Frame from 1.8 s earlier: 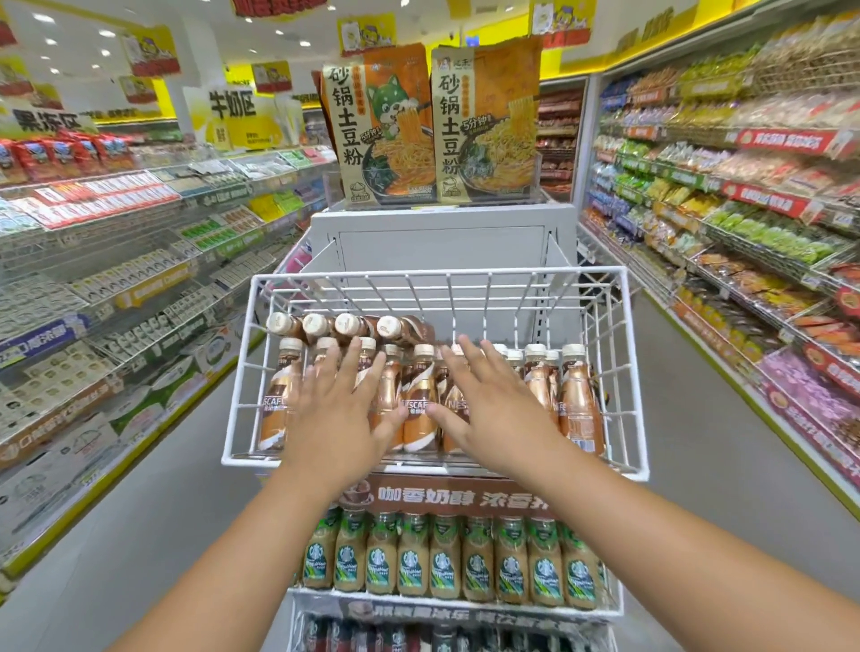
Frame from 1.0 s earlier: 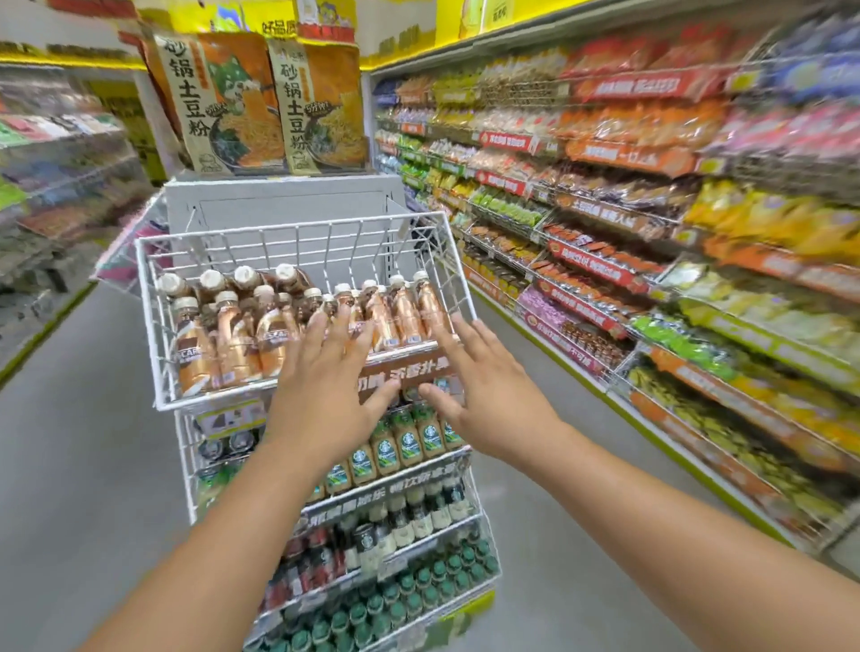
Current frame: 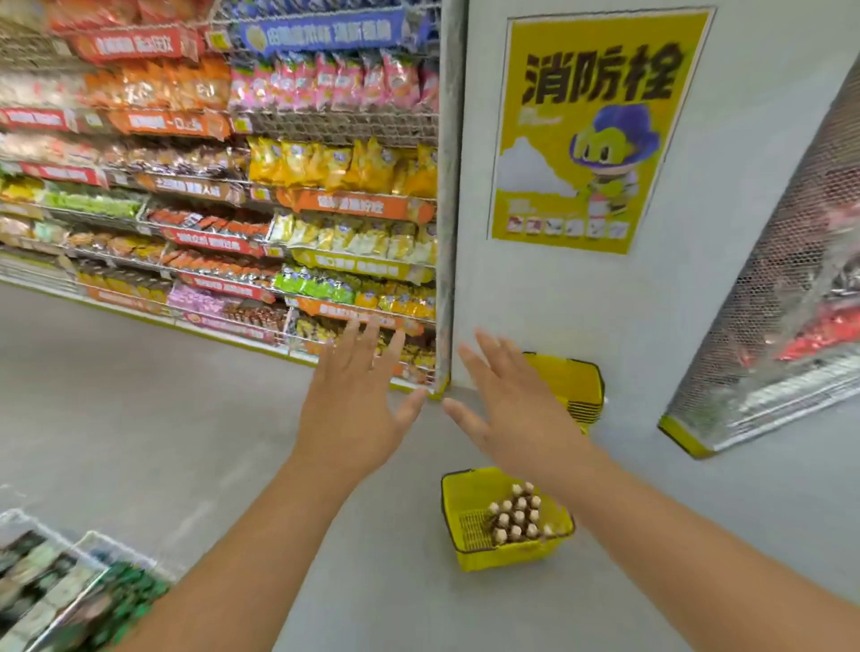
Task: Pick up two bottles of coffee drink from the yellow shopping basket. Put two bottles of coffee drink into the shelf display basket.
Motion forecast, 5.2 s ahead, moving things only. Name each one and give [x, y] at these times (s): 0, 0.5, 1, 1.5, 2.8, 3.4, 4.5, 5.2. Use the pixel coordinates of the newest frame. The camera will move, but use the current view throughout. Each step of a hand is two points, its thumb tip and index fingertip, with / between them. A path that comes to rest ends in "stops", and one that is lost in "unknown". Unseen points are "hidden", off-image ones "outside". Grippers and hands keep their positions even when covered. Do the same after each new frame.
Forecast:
Nescafe coffee bottle with cream cap: [493, 512] [493, 512] [493, 512] [493, 512] [493, 512] [495, 513] [510, 407] [528, 263]
Nescafe coffee bottle with cream cap: [507, 508] [507, 508] [507, 508] [507, 508] [507, 508] [507, 509] [532, 404] [564, 259]
left hand: [430, 385]/[404, 332] [530, 346]/[512, 312] [539, 302]/[528, 278] [559, 322]/[540, 305] [503, 495]/[489, 482] [497, 515]/[493, 504] [515, 408]/[507, 401] [528, 256]/[525, 245]
right hand: [455, 393]/[472, 332] [573, 350]/[592, 311] [565, 303]/[582, 274] [576, 324]/[582, 301] [517, 489]/[512, 473] [513, 510]/[502, 503] [532, 408]/[529, 402] [562, 258]/[562, 249]

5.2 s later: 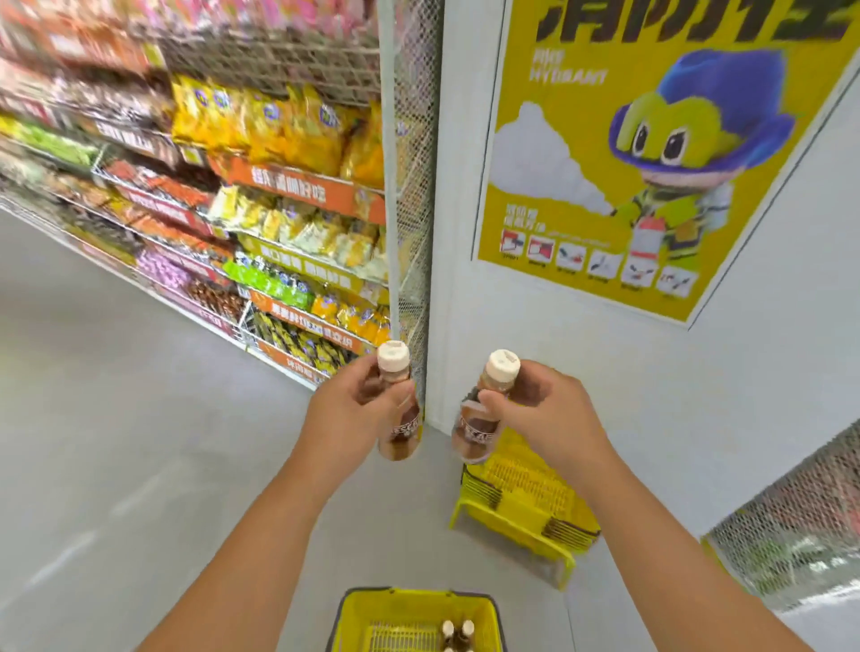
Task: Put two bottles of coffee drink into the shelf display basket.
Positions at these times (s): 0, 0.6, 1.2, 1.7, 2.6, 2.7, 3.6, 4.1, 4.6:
Nescafe coffee bottle with cream cap: [396, 403] [309, 285] [103, 380] hidden hidden hidden hidden hidden hidden
Nescafe coffee bottle with cream cap: [484, 407] [443, 283] [287, 314] hidden hidden hidden hidden hidden hidden
left hand: [406, 382]/[404, 355] [320, 237]/[320, 214] [50, 321]/[37, 287] unknown
right hand: [485, 396]/[487, 378] [436, 243]/[436, 230] [236, 273]/[231, 266] unknown

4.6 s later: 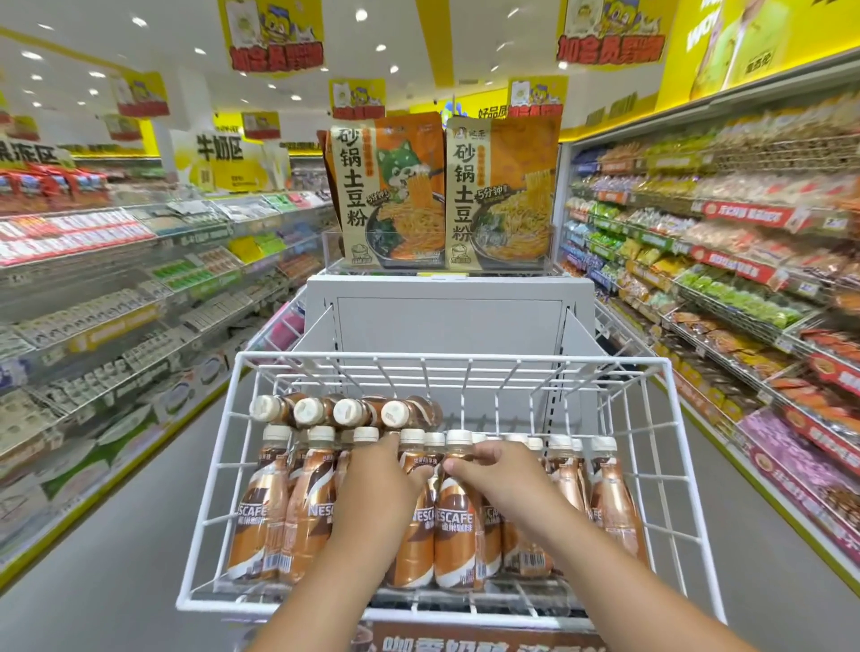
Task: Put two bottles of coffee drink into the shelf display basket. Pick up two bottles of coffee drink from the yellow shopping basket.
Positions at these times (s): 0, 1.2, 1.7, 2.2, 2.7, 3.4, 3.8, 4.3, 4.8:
Nescafe coffee bottle with cream cap: [415, 515] [418, 494] [418, 494] [418, 494] [418, 494] hidden hidden hidden hidden
left hand: [431, 457]/[393, 427] [430, 577]/[404, 479] outside unknown
right hand: [438, 461]/[459, 457] [458, 569]/[484, 478] outside unknown

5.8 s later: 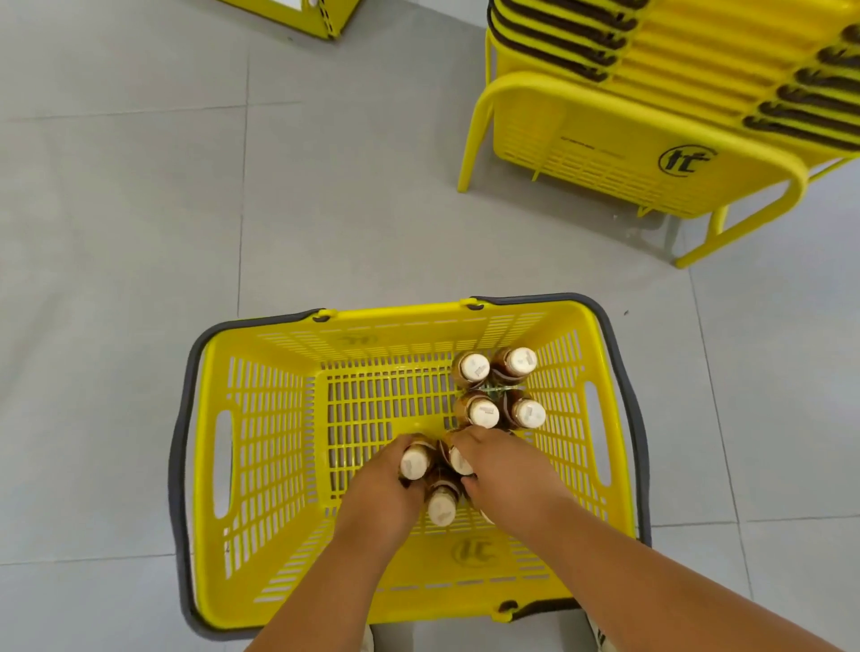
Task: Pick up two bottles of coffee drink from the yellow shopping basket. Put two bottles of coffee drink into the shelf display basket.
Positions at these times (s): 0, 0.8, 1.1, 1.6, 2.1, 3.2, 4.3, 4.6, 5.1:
Nescafe coffee bottle with cream cap: [418, 460] [342, 519] hidden hidden hidden hidden hidden hidden hidden
Nescafe coffee bottle with cream cap: [458, 456] [597, 479] hidden hidden hidden hidden hidden hidden hidden
left hand: [420, 474]/[420, 431] [405, 555]/[350, 433] unknown
right hand: [470, 467]/[451, 432] [595, 537]/[591, 433] unknown

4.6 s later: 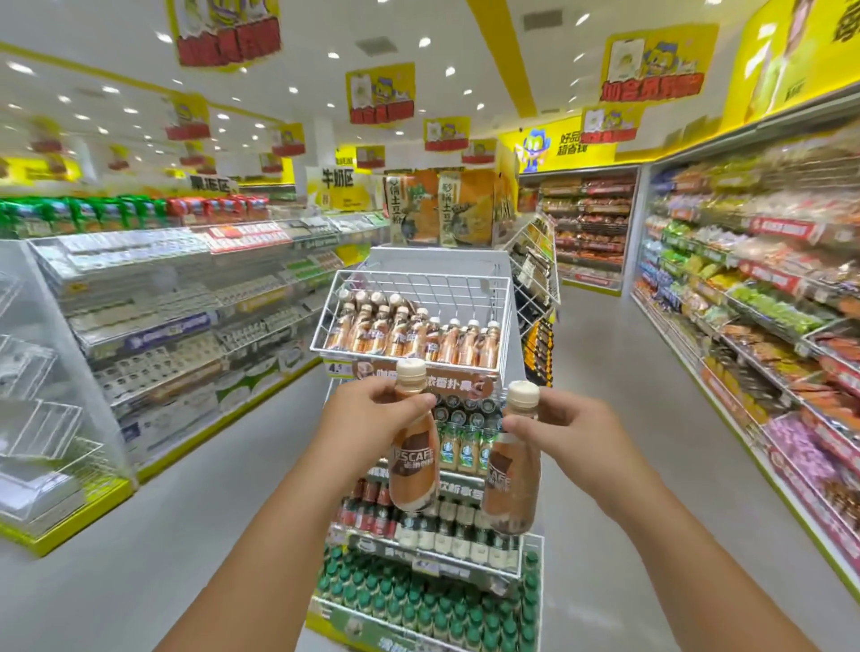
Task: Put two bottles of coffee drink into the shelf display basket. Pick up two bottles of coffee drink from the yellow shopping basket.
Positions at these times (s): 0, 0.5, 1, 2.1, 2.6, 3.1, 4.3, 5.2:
Nescafe coffee bottle with cream cap: [413, 437] [419, 335] [419, 317] [437, 347] [435, 341] [432, 336] [432, 336] hidden
Nescafe coffee bottle with cream cap: [513, 460] [477, 350] [454, 322] [456, 347] [459, 350] [452, 338] [452, 338] hidden
left hand: [432, 390]/[424, 395] [430, 306]/[419, 308] [430, 295]/[422, 297] [444, 323]/[435, 315] [441, 317]/[441, 299] [432, 335]/[432, 313] [385, 396]/[391, 356] unknown
right hand: [505, 415]/[503, 405] [469, 326]/[471, 316] [449, 300]/[450, 294] [450, 321]/[459, 329] [454, 322]/[469, 315] [440, 334]/[459, 312] [407, 409]/[442, 377] unknown

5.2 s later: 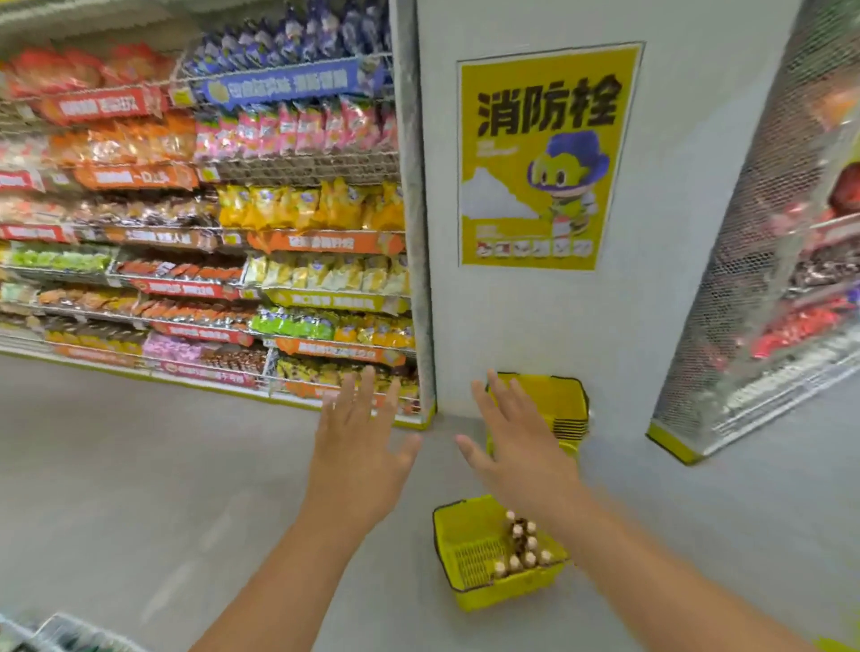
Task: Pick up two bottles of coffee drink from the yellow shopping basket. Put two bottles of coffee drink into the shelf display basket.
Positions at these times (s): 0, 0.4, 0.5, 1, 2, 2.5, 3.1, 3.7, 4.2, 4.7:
Nescafe coffee bottle with cream cap: [511, 520] [511, 520] [511, 520] [511, 520] [511, 520] [515, 519] [513, 515] [513, 438] [526, 344] [512, 258]
Nescafe coffee bottle with cream cap: hidden [527, 514] [527, 514] [527, 514] [527, 514] [527, 513] [528, 512] [539, 432] [556, 339] [552, 256]
left hand: [428, 429]/[404, 383] [595, 381]/[564, 349] [597, 376]/[569, 345] [542, 374]/[526, 361] [525, 499]/[509, 489] [522, 518]/[507, 508] [517, 511]/[511, 506] [520, 435]/[512, 429] [531, 341]/[526, 330] [516, 248]/[512, 240]
right hand: [468, 425]/[487, 374] [621, 382]/[627, 342] [621, 374]/[626, 340] [558, 369]/[565, 355] [533, 498]/[535, 484] [526, 513]/[526, 498] [527, 509]/[526, 506] [539, 435]/[536, 423] [556, 333]/[554, 329] [550, 250]/[548, 240]

